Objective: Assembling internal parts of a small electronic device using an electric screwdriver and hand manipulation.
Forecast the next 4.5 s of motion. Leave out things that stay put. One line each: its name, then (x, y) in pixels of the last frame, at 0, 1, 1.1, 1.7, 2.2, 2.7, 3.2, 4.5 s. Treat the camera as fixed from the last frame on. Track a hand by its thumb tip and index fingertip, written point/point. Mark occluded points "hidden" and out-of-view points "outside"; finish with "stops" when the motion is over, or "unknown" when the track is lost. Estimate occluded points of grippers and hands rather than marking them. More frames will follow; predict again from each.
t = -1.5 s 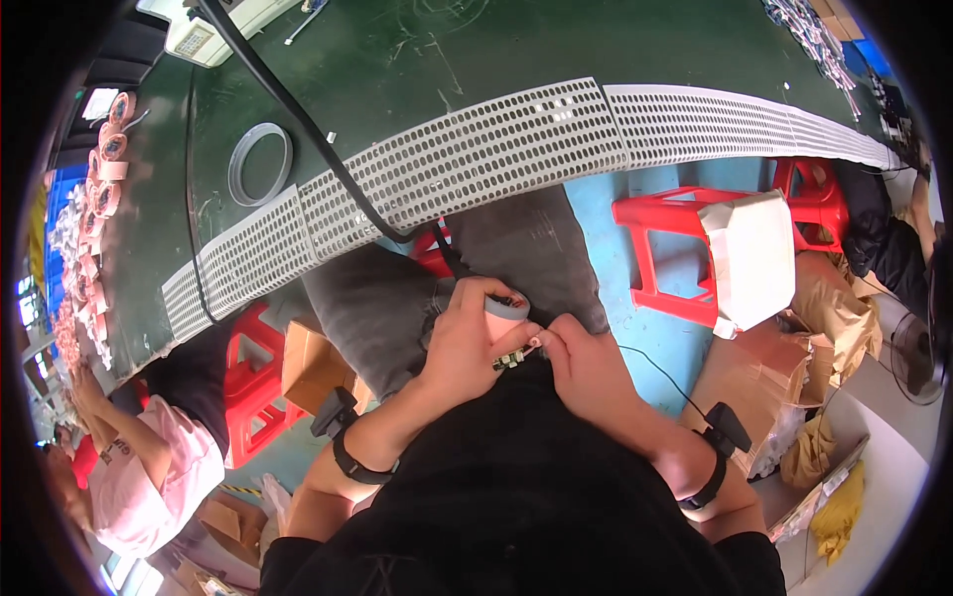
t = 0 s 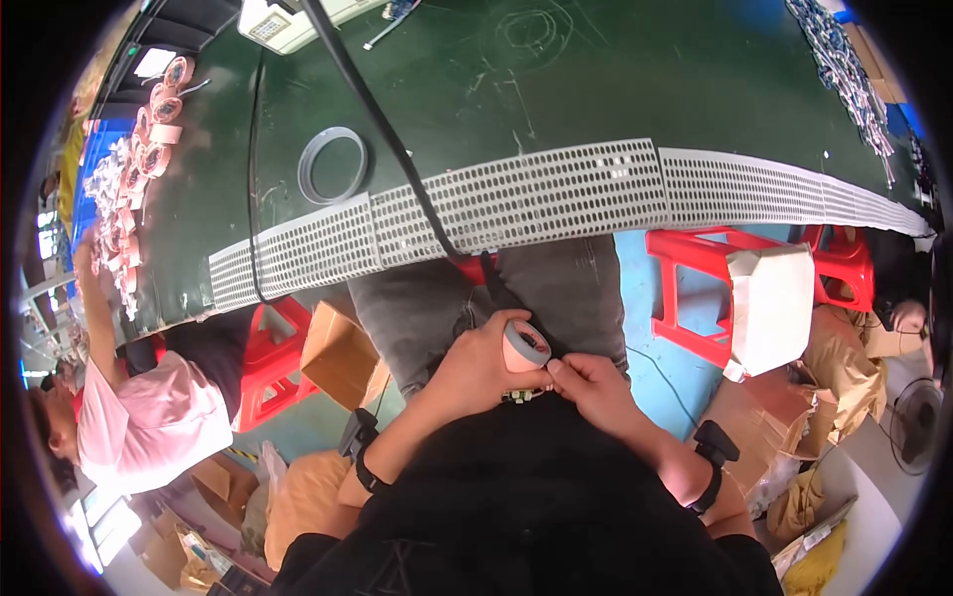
round pink plastic housing: (524, 349) (520, 346) (520, 347) (526, 349) (529, 355) (530, 358) (443, 254) (452, 85)
small pink plastic cover: hidden hidden hidden hidden hidden hidden (517, 295) (484, 123)
round blue circuit board: hidden hidden hidden hidden hidden hidden (444, 248) (449, 75)
narrow green circuit board: (520, 395) (507, 381) (506, 381) (509, 384) (519, 385) (522, 390) (394, 405) hidden
left hand: (549, 383)/(523, 319) (540, 384)/(534, 301) (540, 384)/(534, 301) (546, 391)/(538, 304) (550, 397)/(535, 308) (551, 396)/(544, 336) (519, 301)/(431, 161) (477, 132)/(429, 63)
right hand: (548, 367)/(550, 390) (555, 370)/(558, 379) (555, 370)/(557, 379) (550, 371)/(556, 388) (552, 370)/(552, 393) (640, 316)/(633, 346) (636, 93)/(637, 87) (479, 54)/(465, 40)

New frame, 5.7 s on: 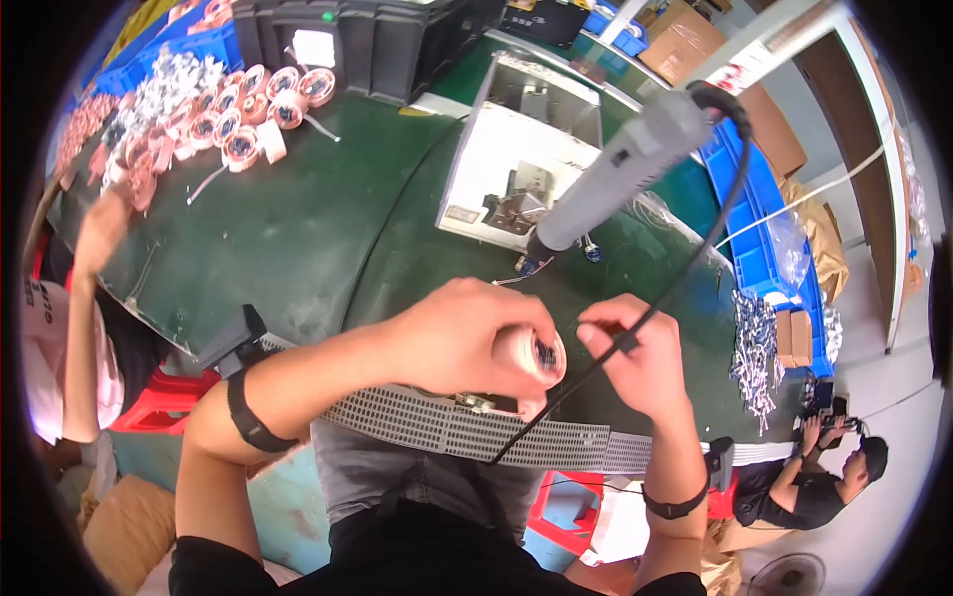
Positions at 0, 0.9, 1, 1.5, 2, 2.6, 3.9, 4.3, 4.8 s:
round pink plastic housing: (533, 358) (529, 337) (526, 347) (524, 357) (528, 353) (527, 347) (533, 354) (536, 362) (537, 370)
small pink plastic cover: (530, 405) (525, 382) (518, 390) (509, 398) (522, 397) (513, 392) (508, 401) (541, 403) (548, 404)
round blue circuit board: (545, 356) (543, 338) (539, 349) (535, 357) (555, 344) (557, 340) hidden hidden hidden
narrow green circuit board: (475, 402) (488, 387) (488, 387) (488, 387) (488, 387) hidden hidden hidden (538, 451)
left hand: (532, 386)/(543, 339) (524, 375)/(560, 298) (517, 380)/(563, 309) (505, 384)/(549, 335) (550, 376)/(552, 353) (547, 362)/(544, 356) (541, 387)/(547, 363) (515, 398)/(543, 353) (522, 405)/(552, 356)
right hand: (585, 334)/(591, 325) (548, 359)/(559, 331) (546, 364)/(555, 334) (547, 366)/(541, 336) (565, 343)/(556, 329) (555, 345)/(559, 340) (577, 365)/(581, 354) (550, 394)/(572, 387) (552, 403)/(559, 395)

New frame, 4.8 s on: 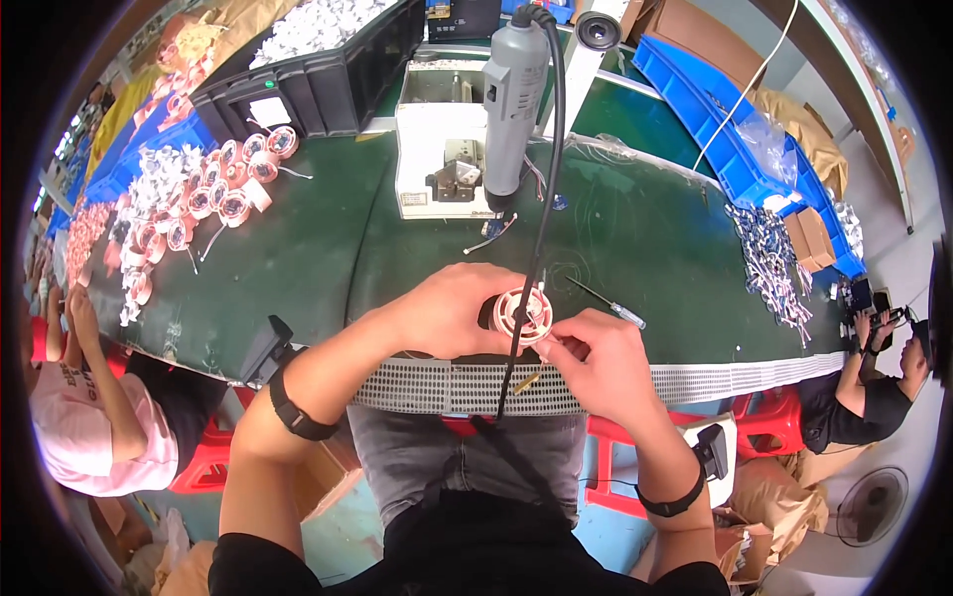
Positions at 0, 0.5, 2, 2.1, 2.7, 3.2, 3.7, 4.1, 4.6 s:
round pink plastic housing: (521, 316) (526, 317) (503, 290) (497, 289) stops
small pink plastic cover: (545, 349) (555, 345) (566, 263) stops
narrow green circuit board: (526, 383) (551, 380) hidden hidden (617, 392) (613, 459) hidden hidden hidden
short wire with white connectors: hidden hidden (545, 313) (541, 311) (613, 333) (561, 370) (619, 216) stops
short wire with white connectors: hidden hidden hidden hidden hidden hidden hidden (802, 273) (772, 292)
left hand: (517, 353)/(533, 301) (527, 355)/(532, 305) (503, 323)/(510, 272) (498, 324)/(505, 272) (459, 305)/(451, 246) (586, 453)/(581, 449) (607, 386)/(605, 386) (571, 385)/(565, 380) (574, 382)/(577, 376)
right hand: (549, 346)/(555, 338) (544, 350)/(559, 349) (562, 318)/(564, 312) (559, 318)/(562, 316) (621, 349)/(623, 352) (592, 412)/(593, 420) (704, 213)/(698, 211) (795, 278)/(795, 275) (798, 268)/(798, 265)

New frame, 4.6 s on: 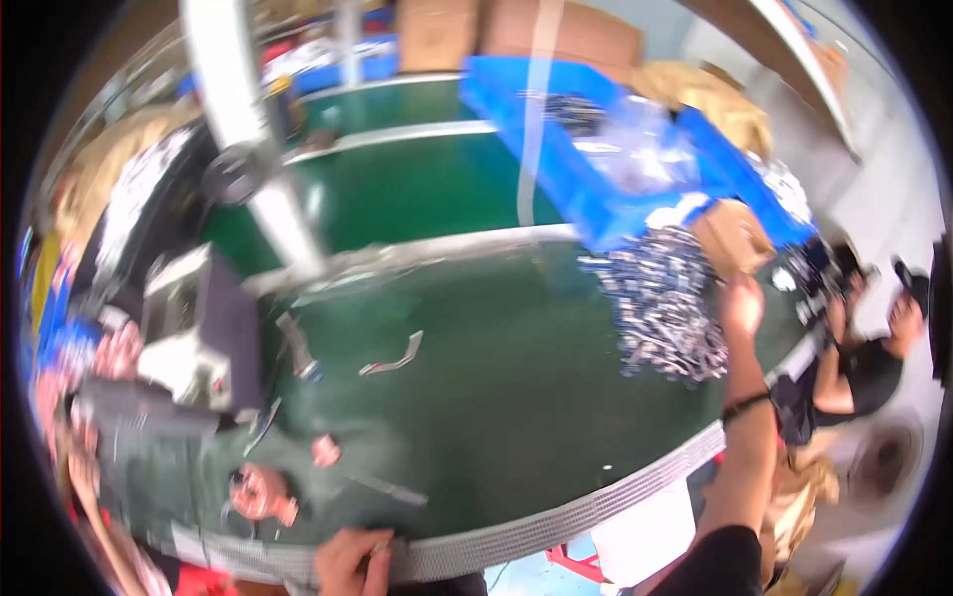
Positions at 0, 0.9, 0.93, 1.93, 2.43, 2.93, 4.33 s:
narrow green circuit board: hidden (333, 573) (333, 572) (345, 580) outside outside hidden
short wire with white connectors: (685, 352) (347, 571) (348, 570) (362, 577) outside (359, 565) hidden
left hand: (378, 550)/(382, 543) (344, 576)/(340, 566) (345, 576)/(341, 565) (355, 581)/(349, 573) outside (342, 595)/(327, 587) (266, 494)/(259, 481)
right hand: (732, 284)/(732, 280) (359, 576)/(353, 571) (359, 575)/(354, 570) (372, 584)/(374, 577) outside (365, 579)/(354, 558) (304, 504)/(307, 498)

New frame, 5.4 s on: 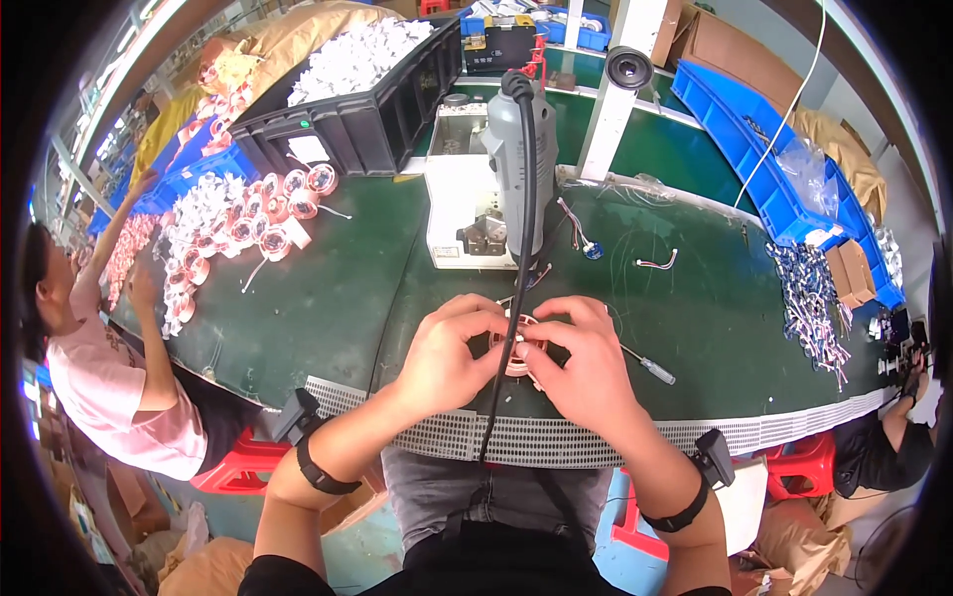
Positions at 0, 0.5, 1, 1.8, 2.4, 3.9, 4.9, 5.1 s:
round blue circuit board: hidden (501, 313) (486, 357) (486, 341) (495, 353) (533, 345) stops
narrow green circuit board: hidden (557, 405) (557, 405) (557, 405) (557, 405) (566, 422) (577, 416) (577, 416)
short wire with white connectors: (520, 340) (524, 338) (516, 337) (501, 348) (502, 356) (556, 407) stops
left hand: (511, 346)/(514, 329) (499, 332)/(502, 321) (472, 363)/(489, 348) (487, 353)/(492, 339) (487, 361)/(495, 350) (528, 372)/(534, 280) (526, 380)/(530, 341) (522, 375)/(528, 340)
right hand: (533, 348)/(535, 335) (527, 353)/(525, 344) (524, 349)/(522, 335) (516, 356)/(518, 345) (514, 365)/(516, 356) (548, 338)/(538, 328) (546, 338)/(544, 329) (544, 336)/(561, 320)

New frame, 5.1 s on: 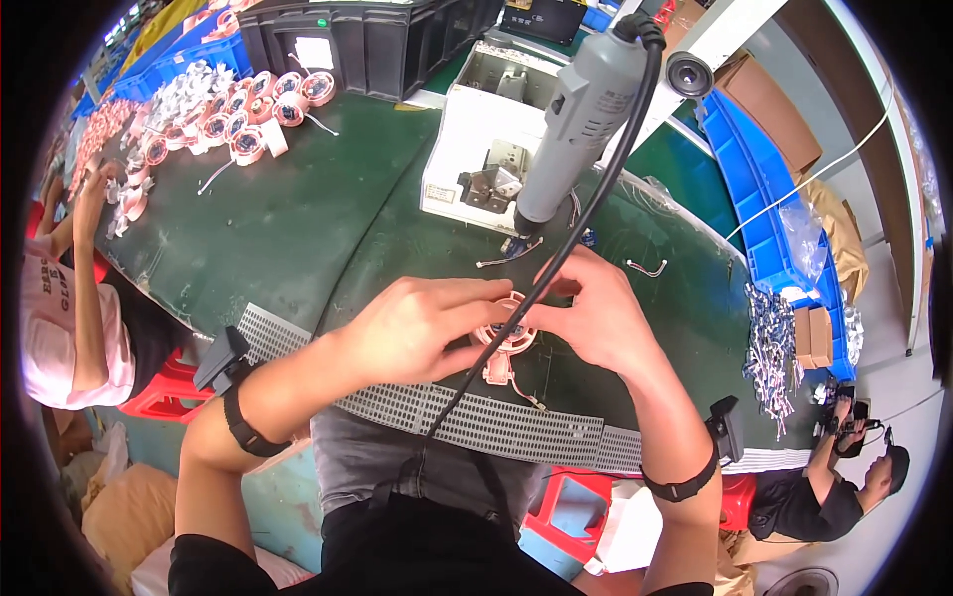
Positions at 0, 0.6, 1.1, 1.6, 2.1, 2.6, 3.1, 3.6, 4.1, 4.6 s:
round pink plastic housing: (506, 323) (512, 327) (510, 328) (509, 328) (509, 328) (508, 329) (511, 324) (502, 329) (502, 330) (416, 271)
grey electric screwdriver: (578, 131) (652, 130) (589, 67) (609, 107) (649, 132) (672, 240) (674, 235) (693, 258) (680, 237) (797, 342)
narrow green circuit board: (539, 405) (539, 405) (539, 405) (539, 405) (539, 405) (539, 405) (539, 405) (539, 405) (539, 405) (471, 345)
left hand: (488, 350)/(505, 314) (503, 368)/(508, 327) (505, 365)/(500, 328) (496, 363)/(496, 328) (504, 372)/(506, 329) (488, 364)/(499, 329) (493, 359)/(505, 326) (508, 317)/(515, 261) (507, 384)/(521, 300) (446, 303)/(436, 260)
right hand: (520, 313)/(540, 300) (656, 111)/(672, 79) (547, 61)/(588, 48) (582, 94)/(615, 62) (623, 117)/(628, 92) (638, 233)/(658, 192) (635, 231)/(640, 191) (721, 335)/(613, 206) (566, 236)/(580, 224) (722, 294)/(748, 251)

